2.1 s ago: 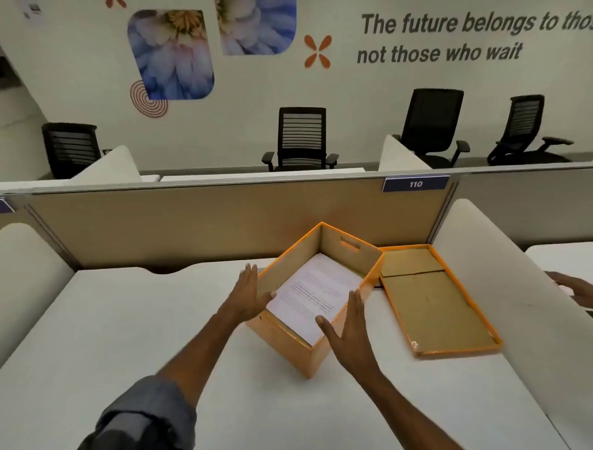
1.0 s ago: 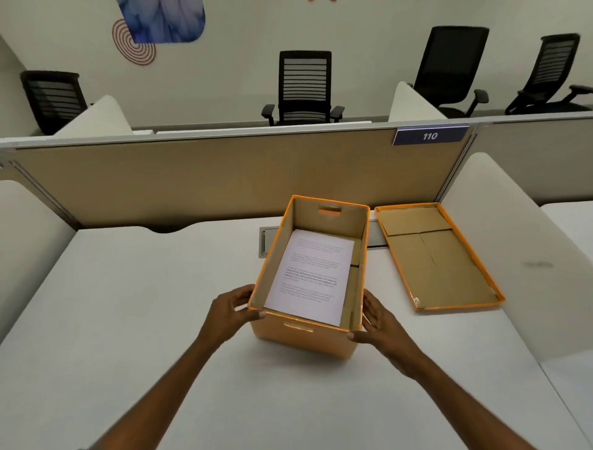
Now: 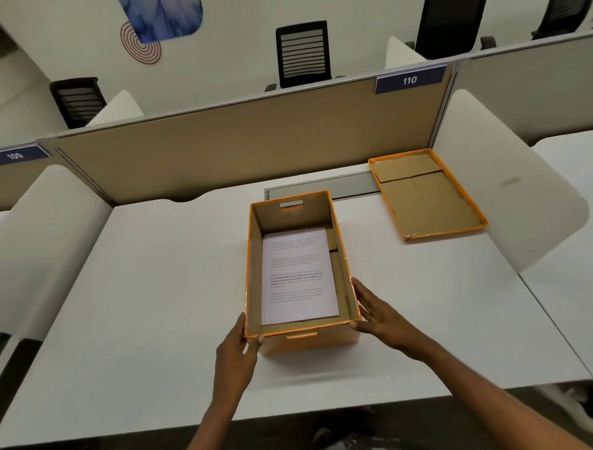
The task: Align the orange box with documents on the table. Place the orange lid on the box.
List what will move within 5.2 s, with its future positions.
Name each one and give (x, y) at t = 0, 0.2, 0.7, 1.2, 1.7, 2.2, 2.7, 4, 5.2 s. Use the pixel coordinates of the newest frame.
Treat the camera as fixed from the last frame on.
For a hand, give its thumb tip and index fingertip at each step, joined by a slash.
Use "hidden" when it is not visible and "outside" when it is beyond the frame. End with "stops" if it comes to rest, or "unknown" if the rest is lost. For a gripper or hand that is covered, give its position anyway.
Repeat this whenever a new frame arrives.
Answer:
orange box lid: (426, 195) (426, 195) (426, 195) (426, 195) (426, 195) (417, 213) (424, 224) (380, 191) (302, 237)
left hand: (265, 334)/(254, 307) (269, 338)/(242, 309) (392, 313)/(363, 266) (452, 248)/(425, 224) (443, 249)/(419, 235) (423, 259)/(399, 247) (435, 270)/(408, 250) (388, 265)/(440, 236) (267, 307)/(242, 297)
right hand: (346, 324)/(353, 278) (345, 323)/(357, 276) (406, 289)/(430, 254) (462, 236)/(477, 221) (471, 236)/(469, 230) (471, 254)/(475, 236) (491, 264)/(486, 237) (492, 252)/(478, 239) (348, 286)/(355, 255)

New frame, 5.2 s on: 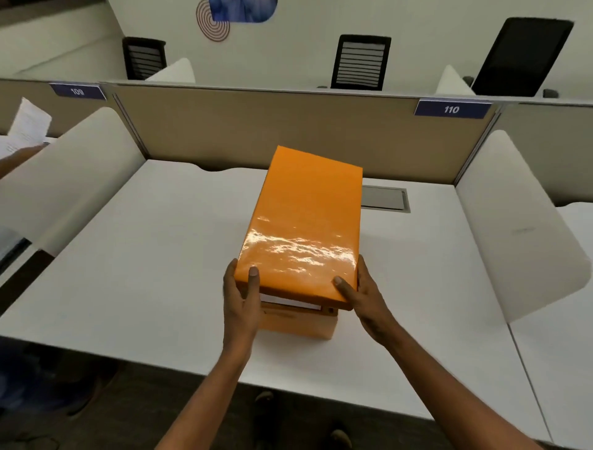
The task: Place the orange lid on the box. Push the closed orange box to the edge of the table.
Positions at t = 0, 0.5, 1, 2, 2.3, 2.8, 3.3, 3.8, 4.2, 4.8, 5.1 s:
orange cardboard box: (296, 314) (296, 314) (296, 314) (296, 314) (296, 314) (296, 314) (296, 314) (296, 314) (296, 314) (296, 314) (279, 327)
orange box lid: (306, 225) (283, 239) (277, 238) (278, 241) (276, 243) (287, 243) (296, 244) (298, 248) (293, 241) (287, 240) (285, 245)
left hand: (253, 271)/(234, 259) (235, 292)/(228, 279) (227, 291)/(223, 277) (235, 288)/(231, 268) (245, 267)/(233, 246) (286, 240)/(282, 218) (297, 189)/(295, 183) (302, 190)/(302, 188) (284, 212)/(270, 185) (243, 285)/(236, 273) (240, 291)/(236, 279)
right hand: (333, 277)/(348, 253) (315, 285)/(339, 264) (313, 284)/(341, 266) (328, 291)/(340, 274) (321, 270)/(344, 256) (301, 242)/(319, 223) (320, 187)/(333, 185) (325, 190)/(331, 195) (322, 214)/(345, 204) (318, 301)/(330, 292) (320, 299)/(324, 292)

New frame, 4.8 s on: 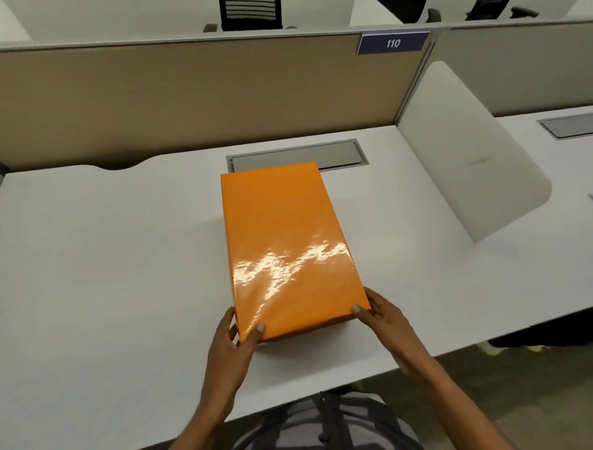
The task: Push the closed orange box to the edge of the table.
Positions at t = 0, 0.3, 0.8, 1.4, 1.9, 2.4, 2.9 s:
orange cardboard box: (301, 336) (304, 341) (303, 347) (160, 315) outside outside outside
orange box lid: (287, 245) (289, 252) (281, 253) (126, 219) outside outside outside
left hand: (263, 321)/(238, 304) (262, 329)/(244, 312) (252, 344)/(226, 324) (66, 312)/(52, 293) outside outside outside
right hand: (353, 304)/(353, 286) (351, 300)/(351, 291) (351, 300)/(347, 286) (203, 271)/(202, 255) (38, 247)/(29, 244) outside outside

